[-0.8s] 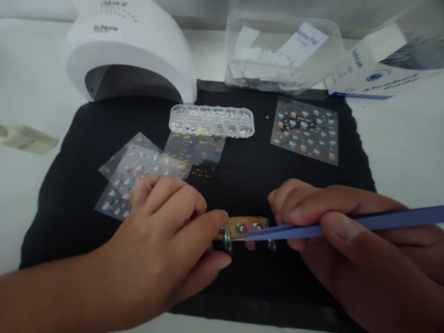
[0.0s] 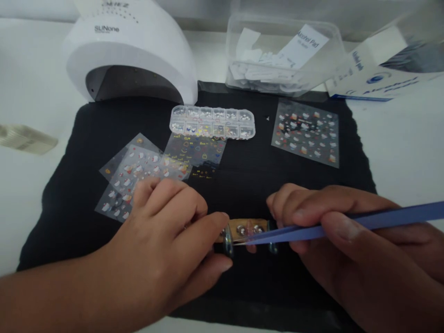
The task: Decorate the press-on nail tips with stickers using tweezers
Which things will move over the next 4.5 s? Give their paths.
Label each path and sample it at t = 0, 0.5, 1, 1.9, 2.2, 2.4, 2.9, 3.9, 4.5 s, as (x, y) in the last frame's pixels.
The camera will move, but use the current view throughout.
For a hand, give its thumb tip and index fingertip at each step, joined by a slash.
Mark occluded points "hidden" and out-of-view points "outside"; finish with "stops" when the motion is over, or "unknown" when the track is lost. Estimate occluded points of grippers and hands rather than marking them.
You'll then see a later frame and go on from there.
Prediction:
blue-purple tweezers: (355, 224) (357, 224) (355, 228) (341, 218) (337, 217) (337, 219) (338, 218) (328, 197) (318, 189)
left hand: (221, 246)/(227, 223) (221, 245)/(225, 227) (220, 240)/(227, 223) (223, 246)/(228, 226) (220, 240)/(225, 224) (220, 241)/(226, 226) (219, 242)/(227, 225) (218, 250)/(227, 225) (205, 252)/(221, 240)
right hand: (309, 205)/(307, 226) (308, 211)/(303, 224) (323, 217)/(296, 228) (305, 205)/(294, 215) (300, 207)/(292, 213) (302, 207)/(292, 218) (308, 199)/(295, 213) (290, 195)/(281, 204) (286, 191)/(280, 197)

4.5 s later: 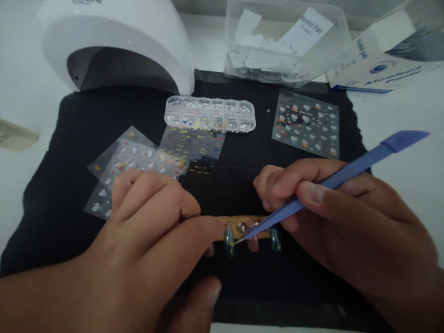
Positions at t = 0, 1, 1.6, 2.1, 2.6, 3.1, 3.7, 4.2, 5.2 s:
blue-purple tweezers: (333, 182) (332, 179) (331, 179) (334, 180) (345, 183) (382, 177) (414, 178) hidden outside
left hand: (205, 253)/(222, 240) (215, 259)/(216, 256) (223, 266)/(215, 254) (212, 261)/(223, 252) (205, 253)/(224, 256) (204, 269)/(233, 263) (215, 270)/(234, 254) unknown
right hand: (295, 186)/(287, 192) (293, 180)/(283, 190) (293, 183)/(283, 193) (295, 184)/(283, 194) (308, 186)/(298, 199) (366, 154)/(349, 189) (387, 147)/(374, 188) unknown

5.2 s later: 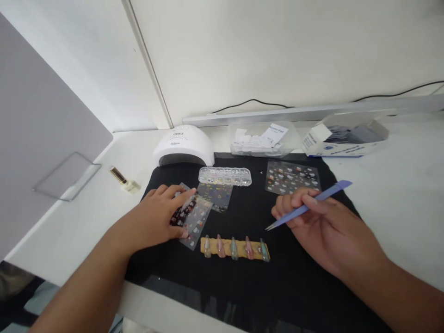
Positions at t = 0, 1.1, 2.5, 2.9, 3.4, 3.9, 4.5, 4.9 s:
blue-purple tweezers: (309, 203) (337, 224) hidden (399, 308) (382, 295) (381, 293) (383, 298) (380, 295)
clear sticker sheet with yellow and colored doodles: (214, 195) (224, 189) (261, 215) (258, 230) stops
left hand: (184, 226)/(195, 190) (215, 201)/(212, 193) (268, 273)/(276, 269) (264, 269)/(274, 250) (259, 265)/(266, 258) (256, 262)/(268, 264) (256, 261)/(273, 274) (257, 265)/(271, 275)
right hand: (298, 192)/(299, 206) (328, 215)/(314, 230) unknown

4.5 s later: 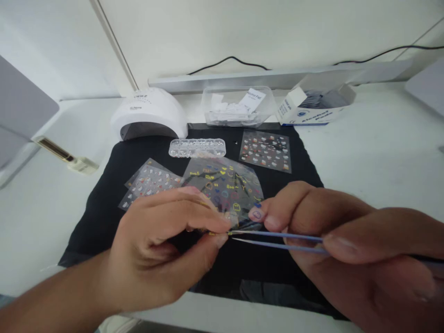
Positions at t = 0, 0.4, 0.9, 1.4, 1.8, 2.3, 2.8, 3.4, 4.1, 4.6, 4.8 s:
blue-purple tweezers: hidden hidden hidden hidden (350, 225) (353, 206) (326, 180) (331, 181) (274, 172) (283, 172) (284, 172)
clear sticker sheet with yellow and colored doodles: (222, 193) (222, 194) (222, 194) (222, 194) (223, 188) (213, 181) (194, 168) stops
left hand: (220, 227)/(237, 238) (221, 231)/(234, 240) (223, 233)/(236, 236) (222, 233)/(235, 235) (220, 231)/(239, 235) (215, 228)/(228, 219) (194, 191)/(191, 175) (212, 217)/(214, 197) (230, 221)/(232, 220) (231, 218)/(230, 219) (231, 223)/(229, 217)

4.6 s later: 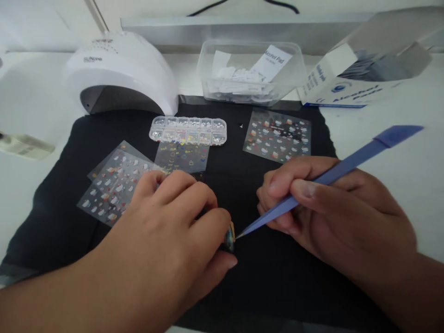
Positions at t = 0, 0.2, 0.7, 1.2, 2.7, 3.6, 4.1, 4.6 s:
blue-purple tweezers: (329, 178) (330, 178) (328, 189) (330, 186) (331, 183) (330, 183) (334, 182) (337, 183)
left hand: (226, 233)/(224, 233) (226, 241)/(223, 231) (220, 244)/(219, 241) (217, 237)/(219, 252) (205, 228)/(211, 229) (176, 229)/(201, 242) (201, 238)/(213, 261) (195, 247)/(224, 256)
right hand: (268, 185)/(275, 194) (270, 184)/(278, 195) (268, 190)/(282, 200) (268, 180)/(279, 196) (264, 184)/(275, 198) (263, 187)/(269, 196) (270, 192)/(275, 199) (269, 195)/(276, 204)

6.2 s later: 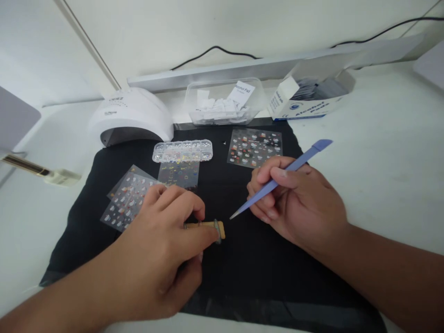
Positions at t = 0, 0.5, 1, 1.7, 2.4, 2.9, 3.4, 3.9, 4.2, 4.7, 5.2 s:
blue-purple tweezers: (283, 176) (284, 176) (297, 171) hidden hidden hidden hidden hidden hidden hidden hidden
clear sticker sheet with yellow and colored doodles: (178, 173) (178, 173) (178, 173) (167, 168) hidden hidden (136, 197) (153, 205) (150, 220) (147, 214) hidden
left hand: (192, 249)/(220, 241) (192, 250)/(219, 244) (153, 174)/(155, 154) (176, 169)/(177, 156) (140, 182)/(151, 178) (151, 239)/(154, 210) (169, 242)/(165, 219) (169, 260)/(153, 222) (158, 273)/(145, 242) unknown
right hand: (264, 169)/(266, 181) (267, 168)/(267, 180) (278, 162)/(275, 177) unknown

